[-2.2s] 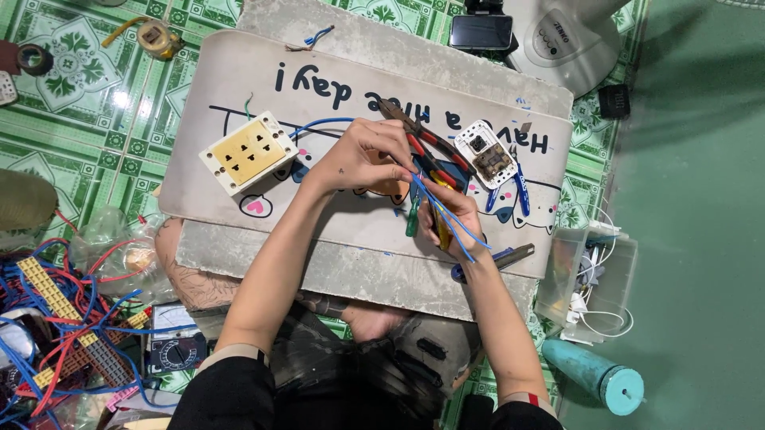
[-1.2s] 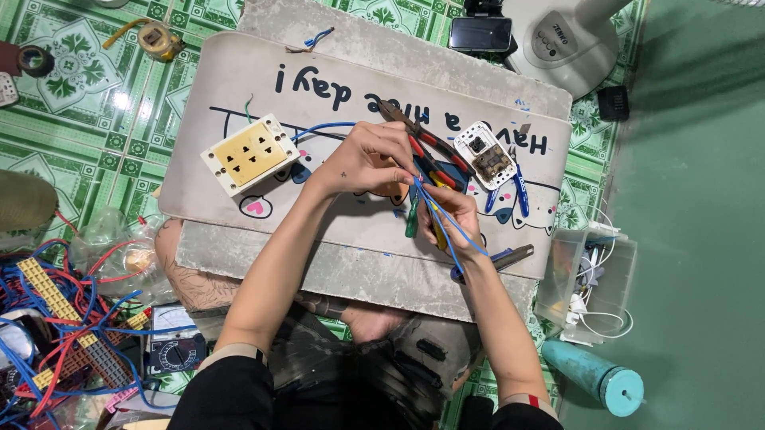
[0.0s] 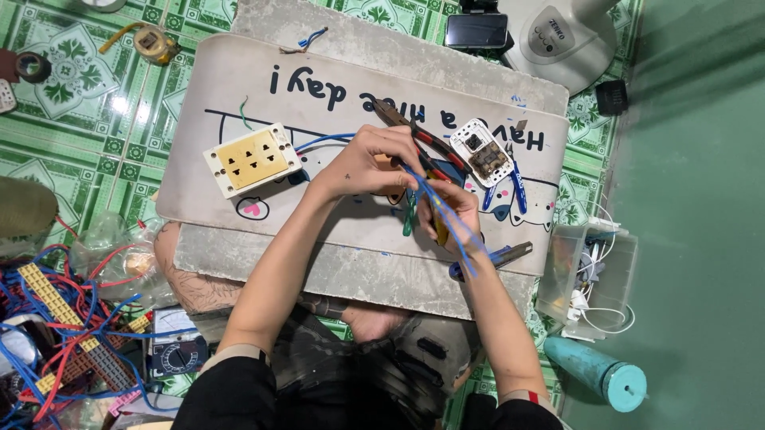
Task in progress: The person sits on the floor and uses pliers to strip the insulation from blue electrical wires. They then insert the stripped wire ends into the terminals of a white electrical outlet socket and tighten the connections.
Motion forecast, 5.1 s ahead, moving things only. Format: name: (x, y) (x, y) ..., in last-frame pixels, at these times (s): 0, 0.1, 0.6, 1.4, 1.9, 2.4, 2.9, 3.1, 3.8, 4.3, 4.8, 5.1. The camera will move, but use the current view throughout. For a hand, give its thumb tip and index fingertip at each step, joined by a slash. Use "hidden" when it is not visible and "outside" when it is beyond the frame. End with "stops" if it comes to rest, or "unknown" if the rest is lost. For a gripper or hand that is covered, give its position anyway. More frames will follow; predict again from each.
white and yellow outlet box: (252, 160) (251, 162) (258, 161) (258, 161) (258, 161) (258, 161) (258, 161) (263, 161) (277, 158) stops
left hand: (426, 186)/(427, 179) (421, 175)/(420, 172) (420, 175)/(420, 174) (420, 182)/(420, 179) (421, 185)/(423, 182) (421, 169)/(422, 169) (417, 169)/(418, 169) (418, 170)/(420, 172) (422, 172)/(424, 172) (425, 173)/(427, 170) (421, 171)/(420, 163) (420, 178)/(421, 169)

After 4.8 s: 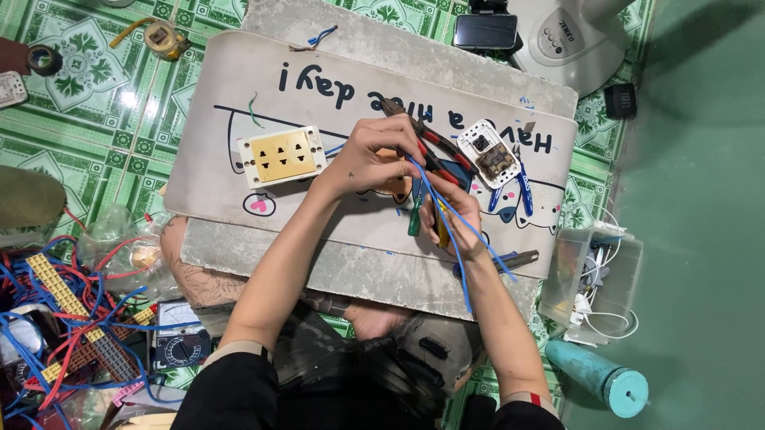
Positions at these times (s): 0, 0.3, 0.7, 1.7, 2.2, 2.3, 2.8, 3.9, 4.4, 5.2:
blue twin electrical wire: (423, 176) (421, 179) (422, 182) (424, 180) (422, 187) (422, 188) (421, 189) (425, 190) (423, 185) (420, 191)
left hand: (428, 171)/(427, 163) (427, 179)/(428, 170) (428, 182)/(426, 175) (428, 171)/(429, 167) (426, 183)/(425, 179) (426, 183)/(424, 181) (426, 182)/(425, 179) (431, 185)/(431, 181) (426, 177)/(425, 178) (427, 185)/(425, 186)

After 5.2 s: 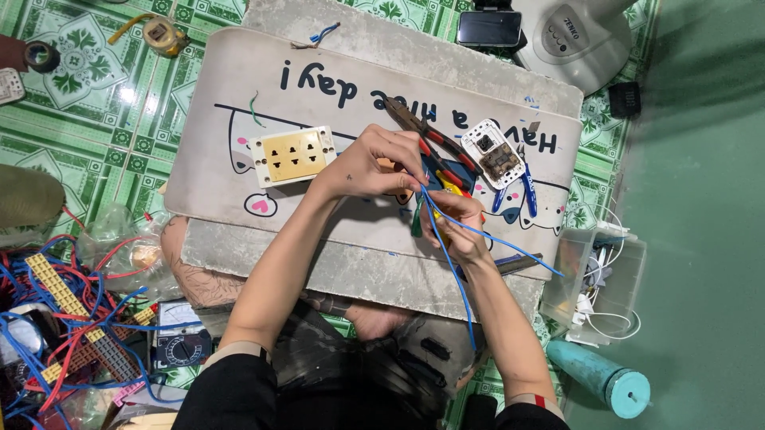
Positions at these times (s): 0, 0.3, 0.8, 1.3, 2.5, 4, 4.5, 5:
blue twin electrical wire: (424, 192) (426, 195) (430, 188) (421, 193) (416, 193) (421, 175) (422, 176) (438, 172)
yellow utility knife: (439, 223) (440, 227) (443, 222) (438, 226) (435, 224) (441, 228) (441, 231) (455, 214)
left hand: (432, 187)/(430, 187) (434, 193)/(433, 192) (429, 175)/(430, 178) (426, 185)/(424, 190) (415, 180)/(418, 184) (413, 176)/(420, 173) (412, 177)/(421, 170) (416, 182)/(426, 176)
right hand: (438, 218)/(430, 192) (438, 218)/(430, 195) (445, 214)/(436, 180) (434, 217)/(422, 189) (433, 221)/(420, 191) (440, 200)/(426, 169) (439, 200)/(427, 167) (450, 185)/(443, 156)

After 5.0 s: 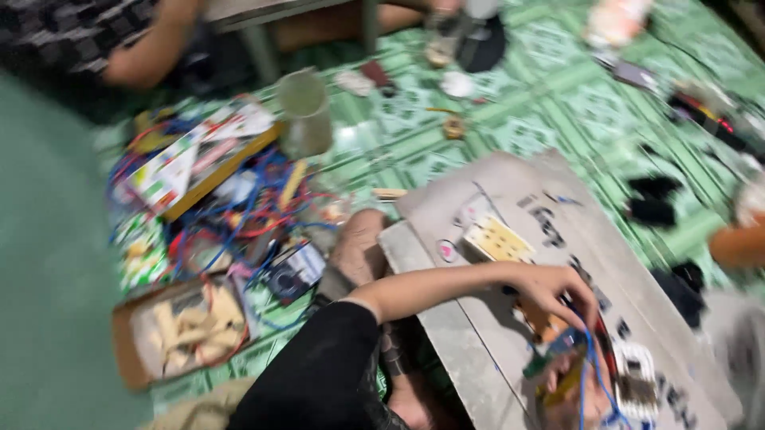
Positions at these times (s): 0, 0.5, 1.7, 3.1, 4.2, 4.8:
white and yellow outlet box: (498, 242) (498, 242) (498, 242) (498, 242) (537, 245) (533, 241)
yellow utility knife: (567, 385) hidden (559, 376) (561, 369) (567, 374) (568, 375)
left hand: (580, 329)/(588, 333) (585, 324)/(589, 328) (587, 327)/(584, 323) (533, 297)/(552, 294) (585, 327)/(596, 328) (577, 317)/(573, 326)

